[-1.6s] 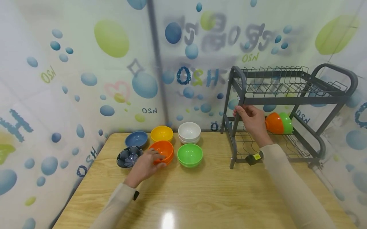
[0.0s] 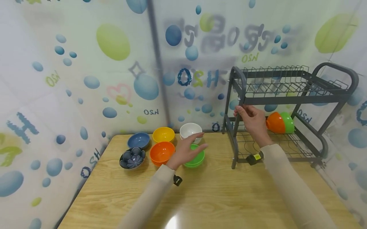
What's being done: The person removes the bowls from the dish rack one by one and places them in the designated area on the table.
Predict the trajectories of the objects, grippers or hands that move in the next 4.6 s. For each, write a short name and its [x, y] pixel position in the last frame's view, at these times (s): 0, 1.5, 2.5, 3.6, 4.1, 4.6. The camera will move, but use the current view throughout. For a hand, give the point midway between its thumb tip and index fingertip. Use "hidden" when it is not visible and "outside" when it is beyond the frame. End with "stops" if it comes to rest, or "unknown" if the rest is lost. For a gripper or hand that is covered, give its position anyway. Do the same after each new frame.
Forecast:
orange bowl: [276, 123] [276, 123] [272, 122] [273, 121] [267, 119] [261, 119]
left hand: [203, 139] [243, 108] stops
right hand: [233, 108] [261, 114] [281, 118] [281, 121] [275, 120] [268, 121]

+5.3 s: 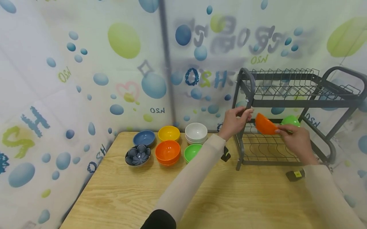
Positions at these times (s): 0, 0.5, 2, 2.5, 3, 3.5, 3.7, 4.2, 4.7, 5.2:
orange bowl: [265, 125] [267, 128] [235, 146] [226, 145] [211, 137] [186, 131] [178, 133] [169, 143] [169, 147] [169, 149]
left hand: [250, 112] [246, 114] [221, 156] [215, 157] [203, 151] [181, 144] [175, 145] [167, 153] [166, 158] [167, 160]
right hand: [273, 128] [276, 133] [243, 155] [233, 154] [243, 130] [246, 114] [243, 112] stops

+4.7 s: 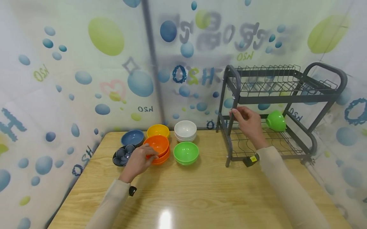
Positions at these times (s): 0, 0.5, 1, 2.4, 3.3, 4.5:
left hand: [155, 157] [156, 159] [159, 155] [200, 132] [227, 111] [233, 111]
right hand: [229, 110] [229, 110] [229, 110] [229, 111] [240, 111] [283, 117]

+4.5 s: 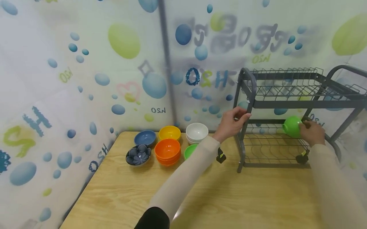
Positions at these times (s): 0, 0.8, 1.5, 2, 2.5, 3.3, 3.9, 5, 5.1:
green bowl: [293, 127] [293, 126] [284, 124] [277, 125] [270, 129] [271, 136] [255, 143] [228, 147] [226, 145]
left hand: [247, 115] [247, 116] [247, 116] [247, 116] [247, 117] [235, 118] [234, 140] [224, 163] [222, 162]
right hand: [302, 123] [303, 125] [292, 124] [285, 126] [279, 132] [278, 144] [266, 154] [238, 159] [237, 157]

